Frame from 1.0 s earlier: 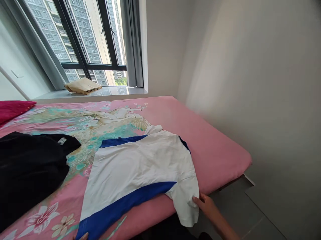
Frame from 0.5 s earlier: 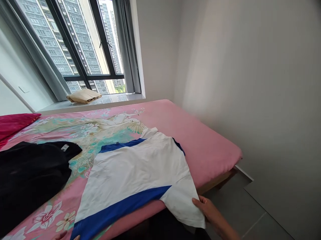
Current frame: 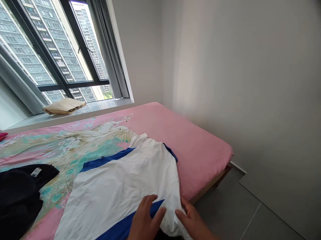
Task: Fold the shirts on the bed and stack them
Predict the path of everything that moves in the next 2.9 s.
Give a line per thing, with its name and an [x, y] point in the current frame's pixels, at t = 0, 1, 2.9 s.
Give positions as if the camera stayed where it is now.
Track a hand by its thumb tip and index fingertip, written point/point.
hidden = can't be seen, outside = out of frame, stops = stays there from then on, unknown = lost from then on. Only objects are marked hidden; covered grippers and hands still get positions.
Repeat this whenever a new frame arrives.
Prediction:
white and blue shirt: [128, 185] [118, 187] [135, 184]
left hand: [162, 208]/[158, 198] [159, 200]/[159, 203] [163, 192]/[165, 192]
right hand: [176, 209]/[171, 197] [133, 187]/[132, 181] [177, 161]/[178, 162]

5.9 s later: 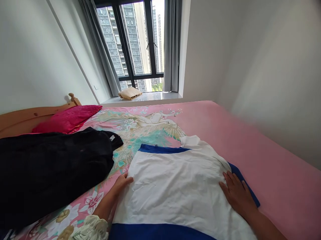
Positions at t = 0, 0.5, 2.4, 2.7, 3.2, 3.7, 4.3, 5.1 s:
white and blue shirt: [177, 187] [176, 188] [175, 181] [174, 179] [177, 183] stops
left hand: [135, 179]/[135, 175] [132, 171]/[132, 175] [144, 146]/[141, 143] [142, 142]/[141, 142] [151, 159]/[154, 154] [144, 172]/[146, 162] [130, 206]/[131, 187] outside
right hand: [221, 184]/[224, 173] [221, 181]/[223, 172] [185, 141]/[188, 137] [186, 137]/[187, 139] [179, 158]/[176, 153] [185, 165]/[183, 157] [227, 202]/[229, 188] outside

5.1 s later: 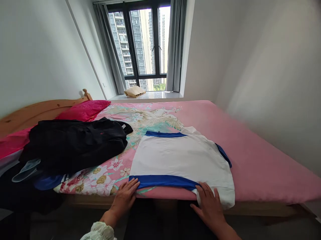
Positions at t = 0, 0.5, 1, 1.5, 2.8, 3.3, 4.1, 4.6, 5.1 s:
left hand: [132, 193]/[141, 182] [130, 187]/[133, 180] [154, 182]/[155, 173] [190, 191]/[189, 176] [192, 180]/[190, 167] [156, 169]/[154, 159] [160, 171]/[156, 161] [187, 163]/[189, 156] [141, 163]/[137, 157]
right hand: [194, 200]/[194, 187] [218, 212]/[206, 199] [234, 173]/[232, 176] [241, 164]/[235, 164] [197, 142]/[205, 138] [209, 170]/[214, 162] [201, 172]/[205, 162] [196, 160]/[193, 153] [199, 161]/[200, 155]

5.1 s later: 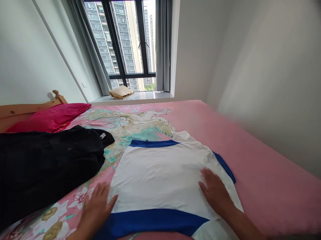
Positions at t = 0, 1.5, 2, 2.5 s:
left hand: [119, 195]/[115, 183] [112, 209]/[114, 191] unknown
right hand: [197, 184]/[198, 172] [219, 198]/[218, 181] outside outside

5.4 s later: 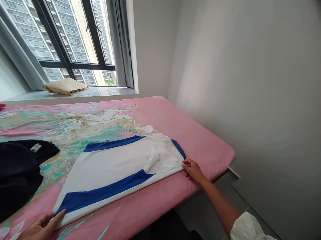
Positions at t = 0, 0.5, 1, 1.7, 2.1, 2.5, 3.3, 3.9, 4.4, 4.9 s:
right hand: [183, 164]/[183, 163] [187, 168]/[183, 162] [168, 177]/[164, 168] [171, 153]/[171, 155] [168, 155]/[164, 153] [162, 147]/[163, 148] [181, 153]/[179, 153] [185, 164]/[185, 164] [171, 165]/[167, 162] [156, 172]/[153, 163]

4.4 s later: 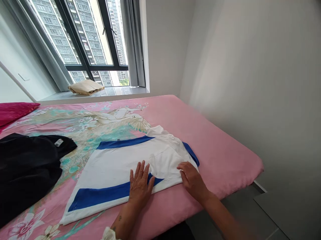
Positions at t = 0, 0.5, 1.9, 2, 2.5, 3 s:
left hand: [152, 178]/[150, 165] [97, 198]/[101, 184] [127, 202]/[131, 185] [115, 202]/[115, 184] [81, 197]/[81, 196] [80, 196]/[83, 189]
right hand: [183, 172]/[177, 168] [165, 176]/[162, 166] [155, 186]/[151, 172] [160, 183]/[159, 167] [162, 180]/[160, 169] [160, 178]/[157, 171]

